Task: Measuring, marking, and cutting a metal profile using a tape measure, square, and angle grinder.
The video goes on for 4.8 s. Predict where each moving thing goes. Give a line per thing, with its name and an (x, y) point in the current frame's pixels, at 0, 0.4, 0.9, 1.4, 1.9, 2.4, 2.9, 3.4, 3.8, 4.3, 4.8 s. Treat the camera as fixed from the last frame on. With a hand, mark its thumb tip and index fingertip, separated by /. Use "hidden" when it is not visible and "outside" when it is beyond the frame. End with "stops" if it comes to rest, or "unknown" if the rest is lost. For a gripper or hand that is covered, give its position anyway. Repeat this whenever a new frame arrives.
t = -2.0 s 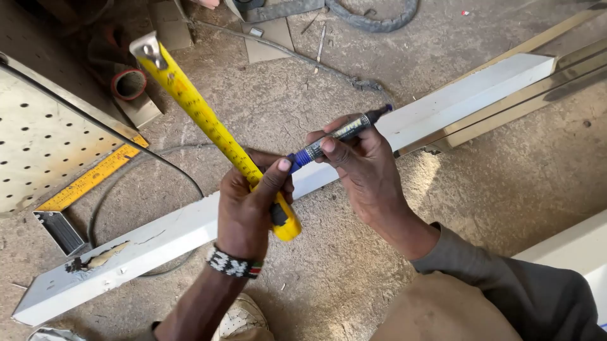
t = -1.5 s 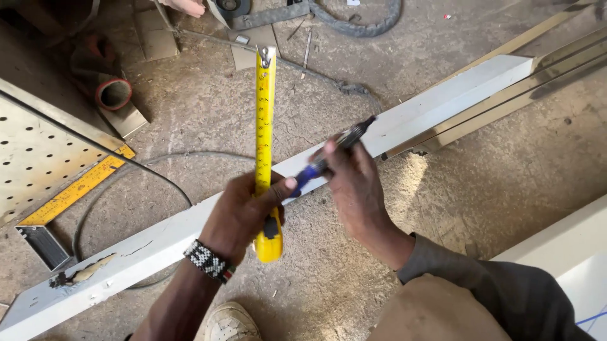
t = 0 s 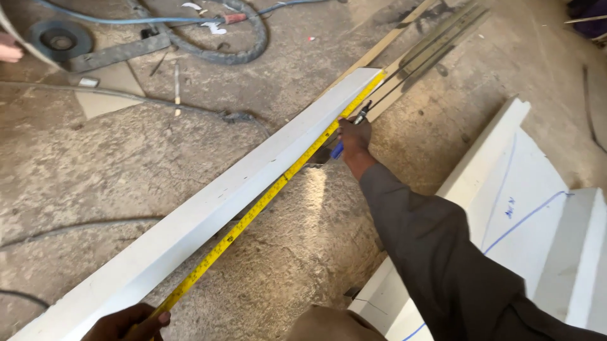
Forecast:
yellow tape measure: (144, 328) outside outside outside outside outside outside outside outside outside outside
blue marker pen: (355, 123) (316, 143) (222, 192) (153, 196) (133, 182) (158, 191) (210, 173) (217, 177) (218, 178) (217, 179) (248, 159)
blue marker cap: (338, 150) (319, 172) (220, 214) (134, 213) (113, 195) (138, 206) (217, 149) (226, 156) (227, 155) (227, 156) (254, 161)
left hand: (171, 314)/(162, 333) (97, 309)/outside (100, 304)/outside (97, 306)/outside (96, 307)/(92, 337) (93, 307)/outside (93, 308)/outside (90, 307)/(83, 340) (94, 307)/outside (95, 305)/(88, 340) (85, 309)/outside
right hand: (340, 119)/(346, 120) (312, 124)/(321, 101) (227, 166)/(223, 165) (199, 201)/(193, 199) (144, 183)/(117, 172) (174, 183)/(155, 179) (200, 184)/(206, 177) (206, 187)/(215, 181) (207, 188)/(215, 180) (207, 187)/(215, 180) (239, 158)/(233, 152)

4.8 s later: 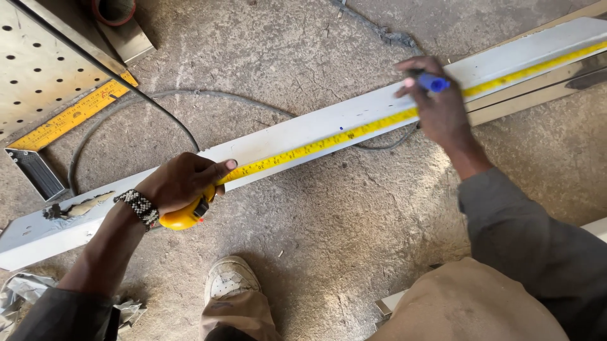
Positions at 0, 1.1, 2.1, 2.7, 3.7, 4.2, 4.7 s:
yellow tape measure: (187, 214) (228, 262) (235, 213) stops
blue marker pen: (423, 81) (328, 82) (343, 112) (356, 124) (355, 153) (364, 142) (407, 143)
blue marker cap: (434, 83) (357, 75) (368, 93) (381, 105) (353, 133) (365, 124) (420, 115)
yellow try square with black handle: (54, 116) (54, 116) (54, 116) (54, 128) (316, 142) (332, 109) (322, 109)
left hand: (236, 164)/(219, 198) (269, 231)/(254, 217) (3, 30)/(21, 63) (67, 177)/(47, 191) (292, 195)/(281, 183) (308, 186)/(340, 149) (311, 173)/(333, 142)
right hand: (406, 79)/(402, 69) (312, 95)/(303, 87) (328, 117)/(321, 120) (345, 127)/(337, 132) (313, 175)/(344, 176) (335, 156)/(354, 165) (398, 128)/(390, 144)

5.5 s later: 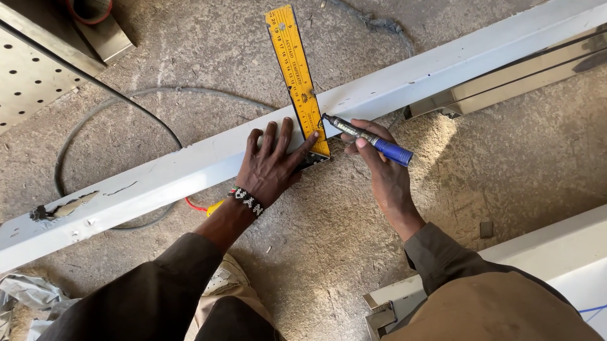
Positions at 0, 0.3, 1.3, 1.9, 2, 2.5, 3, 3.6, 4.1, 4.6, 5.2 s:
blue marker pen: (366, 137) (370, 138) (368, 142) (378, 131) (372, 128) (369, 148) (375, 97) (342, 82) stops
blue marker cap: (395, 152) (400, 152) (399, 153) (411, 145) (404, 140) (396, 162) (384, 122) (345, 100) (349, 99) stops
yellow try square with black handle: (303, 99) (303, 97) (304, 98) (303, 98) (304, 97) (304, 98) (309, 117) (284, 118) (295, 114) (302, 112) (306, 110)
left hand: (295, 171)/(317, 133) (296, 170)/(316, 132) (295, 170)/(317, 133) (295, 168)/(317, 132) (295, 168)/(317, 132) (295, 169)/(316, 132) (290, 168)/(291, 148) (270, 182)/(312, 151) (307, 173)/(311, 154) (299, 191)/(317, 150) (305, 189)/(323, 148)
right hand: (362, 142)/(354, 125) (370, 142)/(358, 127) (368, 135)/(372, 142) (376, 128)/(373, 123) (370, 125)/(366, 117) (362, 146)/(359, 138) (359, 111)/(356, 93) (329, 92)/(330, 79) (328, 91)/(332, 85) stops

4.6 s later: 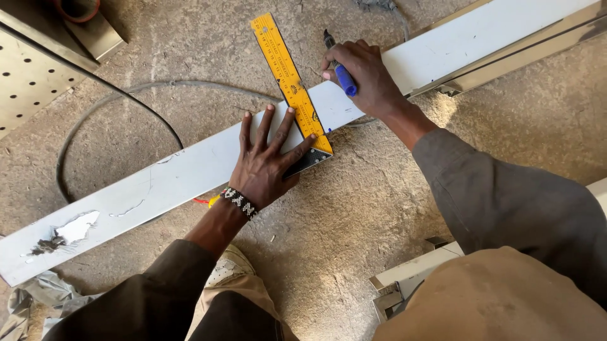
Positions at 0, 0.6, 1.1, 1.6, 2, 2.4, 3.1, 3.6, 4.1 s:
blue marker pen: (339, 65) (338, 66) (353, 74) (349, 94) (353, 100) (366, 120) (363, 87) (355, 59) (350, 49)
blue marker cap: (346, 81) (346, 81) (381, 72) (375, 100) (377, 108) (393, 122) (370, 120) (370, 84) (365, 70)
long white metal profile: (280, 128) (281, 127) (280, 126) (280, 126) (280, 126) (280, 126) (279, 120) (282, 113) (273, 108)
yellow try square with black handle: (298, 98) (302, 95) (302, 95) (300, 95) (300, 95) (300, 94) (282, 91) (276, 77) (284, 71)
left hand: (300, 178)/(316, 135) (306, 176)/(321, 133) (304, 176)/(320, 132) (298, 171)/(322, 134) (298, 171)/(322, 134) (297, 172)/(322, 134) (269, 141)/(288, 112) (268, 129)/(276, 96) (261, 149)/(295, 114)
right hand: (325, 76)/(327, 71) (324, 74)/(328, 71) (345, 69)/(335, 66) (340, 94)/(331, 84) (340, 106)/(330, 94) (356, 124)/(348, 117) (353, 119)/(347, 85) (371, 88)/(340, 63) (357, 76)/(338, 54)

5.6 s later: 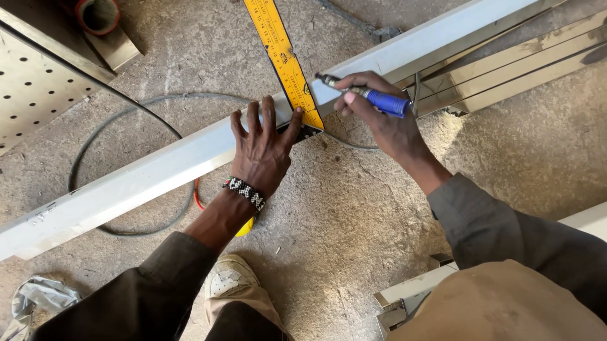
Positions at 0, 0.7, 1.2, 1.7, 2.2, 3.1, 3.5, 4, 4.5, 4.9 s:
blue marker pen: (360, 93) (345, 88) (355, 115) (374, 104) (307, 120) (208, 113) (191, 101) (260, 147) (253, 162) (384, 239)
blue marker cap: (389, 103) (379, 91) (386, 101) (398, 111) (319, 141) (297, 130) (313, 129) (319, 114) (314, 151) (400, 215)
long white metal profile: (277, 120) (273, 125) (274, 133) (263, 128) stops
yellow try square with black handle: (292, 76) (286, 77) (284, 85) (275, 89) (201, 78) stops
left hand: (268, 148)/(300, 109) (264, 153)/(295, 109) (268, 160)/(295, 120) (262, 147)/(281, 129) (192, 130)/(208, 105) (308, 119)/(291, 94) (263, 108)/(246, 97) (280, 151)/(286, 138) (284, 152)/(289, 149) (206, 129)/(200, 116)
right hand: (347, 99)/(338, 89) (344, 84)/(329, 78) (351, 111)/(351, 121) (361, 100)/(354, 86) (338, 130)/(329, 99) (315, 130)/(312, 116) (317, 138)/(331, 114) (333, 117)/(326, 105) (333, 148)/(323, 143) (405, 210)/(397, 203)

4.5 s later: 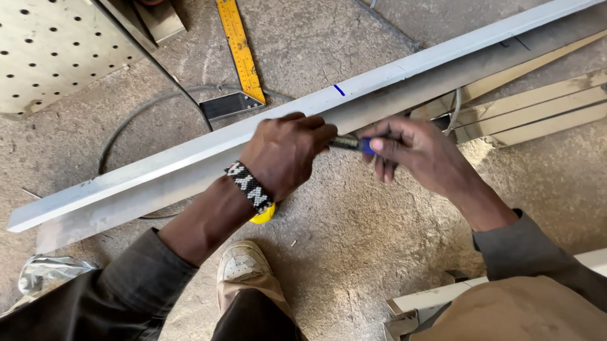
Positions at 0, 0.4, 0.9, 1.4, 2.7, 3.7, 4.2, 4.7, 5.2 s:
blue marker pen: (345, 143) (414, 246) (449, 268) (449, 268) (449, 268) (449, 268) (449, 268) (449, 268) hidden
blue marker cap: (368, 146) (426, 225) hidden hidden (472, 253) (472, 253) (472, 253) (472, 253) hidden
long white metal profile: (303, 112) (303, 112) (303, 112) (303, 112) (303, 112) (298, 131) (253, 156) (209, 178) (177, 181)
angle grinder: hidden hidden hidden hidden hidden (439, 82) (403, 86) (370, 89) (342, 92)
left hand: (325, 144)/(329, 143) (242, 112)/(238, 99) (293, 209)/(282, 180) (273, 153)/(256, 125) outside (245, 160)/(219, 141) (163, 205)/(153, 179) (125, 229)/(105, 206) (366, 229)/(323, 141)
right hand: (376, 147)/(363, 141) (429, 221)/(421, 213) (396, 213)/(383, 201) (374, 186)/(363, 176) (382, 146)/(372, 146) (478, 37)/(398, 34) unknown

